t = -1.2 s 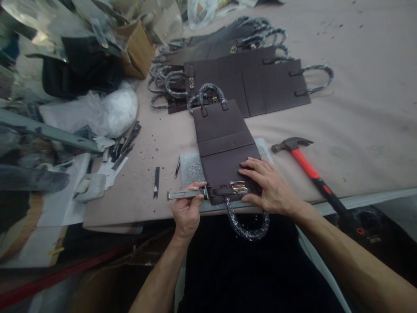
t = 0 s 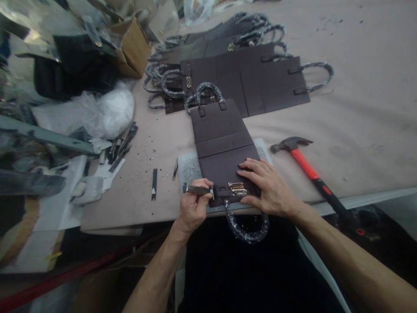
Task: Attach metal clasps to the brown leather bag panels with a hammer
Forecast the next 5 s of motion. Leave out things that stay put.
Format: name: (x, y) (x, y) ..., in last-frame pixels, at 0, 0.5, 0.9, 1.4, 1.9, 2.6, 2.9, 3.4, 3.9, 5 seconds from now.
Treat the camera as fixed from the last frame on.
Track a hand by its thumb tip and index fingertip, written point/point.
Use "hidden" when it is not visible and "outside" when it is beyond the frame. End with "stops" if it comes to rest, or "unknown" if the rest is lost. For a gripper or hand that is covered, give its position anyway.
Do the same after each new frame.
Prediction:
claw hammer with red and black handle: (306, 166) (306, 166) (306, 166) (306, 166) (306, 166) (309, 171) (343, 155) (266, 232) (291, 184) (319, 174)
silver two-pronged punch: (198, 190) (194, 187) (199, 193) (202, 191) (208, 191) (216, 187) (215, 187) (213, 188) (213, 188) (194, 188)
left hand: (209, 192)/(208, 189) (207, 190)/(206, 188) (211, 194)/(211, 193) (214, 194)/(214, 192) (215, 195)/(217, 192) (216, 195)/(220, 192) (215, 195)/(220, 192) (215, 195)/(220, 194) (215, 194)/(219, 192) (211, 189)/(210, 186)
right hand: (240, 200)/(237, 173) (240, 200)/(237, 174) (240, 199)/(237, 174) (241, 199)/(237, 175) (252, 191)/(249, 173) (306, 190)/(313, 189) (329, 186)/(316, 185) (312, 266)/(320, 266) (304, 214)/(326, 226) (266, 193)/(259, 177)

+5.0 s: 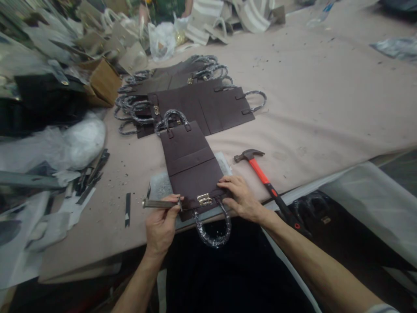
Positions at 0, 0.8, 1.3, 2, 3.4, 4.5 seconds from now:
claw hammer with red and black handle: (262, 175) (262, 175) (262, 175) (262, 175) (288, 164) (256, 170)
silver two-pronged punch: (162, 204) (205, 196) (208, 196) (210, 201) (221, 188) (223, 187)
left hand: (177, 203)/(177, 200) (218, 194)/(217, 190) (219, 195)/(220, 191) (220, 196)/(221, 193) (223, 193)/(226, 192) (223, 193)/(226, 194)
right hand: (225, 198)/(218, 185) (231, 199)/(229, 178) (231, 199)/(229, 179) (234, 197)/(234, 179) (285, 184)/(287, 197) (257, 178)/(257, 177)

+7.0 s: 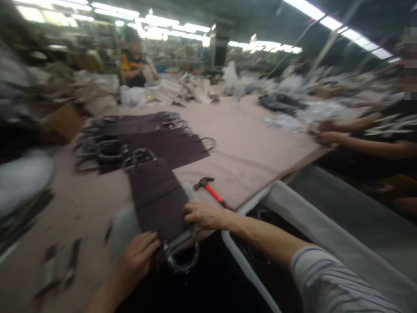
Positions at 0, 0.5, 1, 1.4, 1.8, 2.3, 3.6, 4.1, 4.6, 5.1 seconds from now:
flat black notched punch: (73, 262) (73, 262) (73, 262) (73, 262) (73, 262) (72, 256) (146, 233) (147, 232) stops
left hand: (162, 240)/(169, 239) (149, 246)/(159, 242) (147, 249)/(156, 246) (144, 249)/(154, 244) (114, 254)/(124, 240) (75, 270)/(67, 274) (153, 233)/(151, 229) (155, 231)/(153, 229) (155, 233)/(156, 230) (155, 233)/(156, 229)
right hand: (190, 228)/(187, 228) (190, 221)/(181, 225) (184, 221)/(175, 223) (184, 222)/(173, 223) stops

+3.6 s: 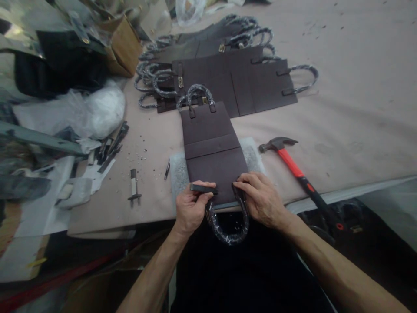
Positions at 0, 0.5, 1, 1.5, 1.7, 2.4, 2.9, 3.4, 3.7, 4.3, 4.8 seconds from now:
claw hammer with red and black handle: (293, 164) (293, 164) (293, 164) (293, 164) (293, 164) (291, 165) (311, 155) (304, 202) (300, 167) (294, 170) (294, 170)
flat black notched punch: (203, 189) (204, 188) (205, 189) (206, 187) (210, 190) (214, 191) (216, 189) (217, 188) (217, 189) (215, 190) (209, 191)
left hand: (210, 191)/(208, 186) (211, 190)/(210, 186) (211, 192)/(212, 188) (211, 191)/(213, 188) (213, 192)/(216, 188) (216, 193)/(220, 190) (218, 192)/(221, 187) (217, 192)/(221, 188) (218, 193)/(221, 188) (217, 192)/(220, 190) (213, 192)/(216, 190)
right hand: (245, 192)/(232, 185) (245, 192)/(232, 185) (245, 192)/(232, 185) (245, 192)/(231, 185) (245, 192)/(232, 185) (295, 182)/(296, 171) (306, 182)/(306, 193) (323, 238)/(320, 243) (305, 184)/(315, 200) (239, 193)/(232, 182) (239, 193)/(231, 182)

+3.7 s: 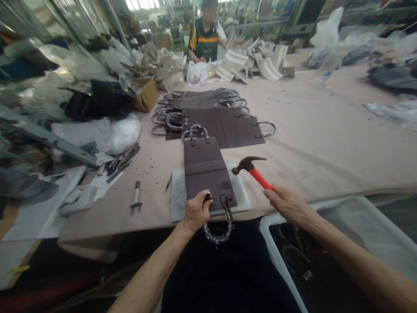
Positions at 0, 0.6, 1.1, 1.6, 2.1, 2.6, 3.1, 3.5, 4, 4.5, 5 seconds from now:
claw hammer with red and black handle: (262, 181) (263, 187) (263, 187) (263, 187) (263, 187) (263, 187) (263, 188) (264, 189) (240, 190) (260, 180) (263, 184)
right hand: (264, 191)/(271, 202) (224, 201)/(219, 193) (224, 202)/(219, 193) (224, 202)/(219, 192) (223, 202)/(219, 192) (235, 194)/(232, 185) (268, 199)/(268, 197) (258, 194)/(262, 196) (248, 192)/(261, 202) (261, 190)/(269, 200) (229, 196)/(227, 183)

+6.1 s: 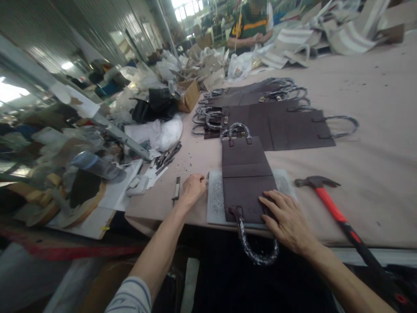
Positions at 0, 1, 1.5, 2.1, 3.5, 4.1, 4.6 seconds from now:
thin round metal punch: (206, 177) (246, 198) (248, 201) (251, 204) hidden hidden (221, 185)
left hand: (203, 181)/(204, 181) (248, 200)/(248, 199) (247, 202)/(251, 204) (250, 206)/(254, 207) unknown
right hand: (264, 214)/(259, 198) (264, 217)/(259, 200) (263, 217)/(259, 200) (290, 209)/(288, 199) unknown

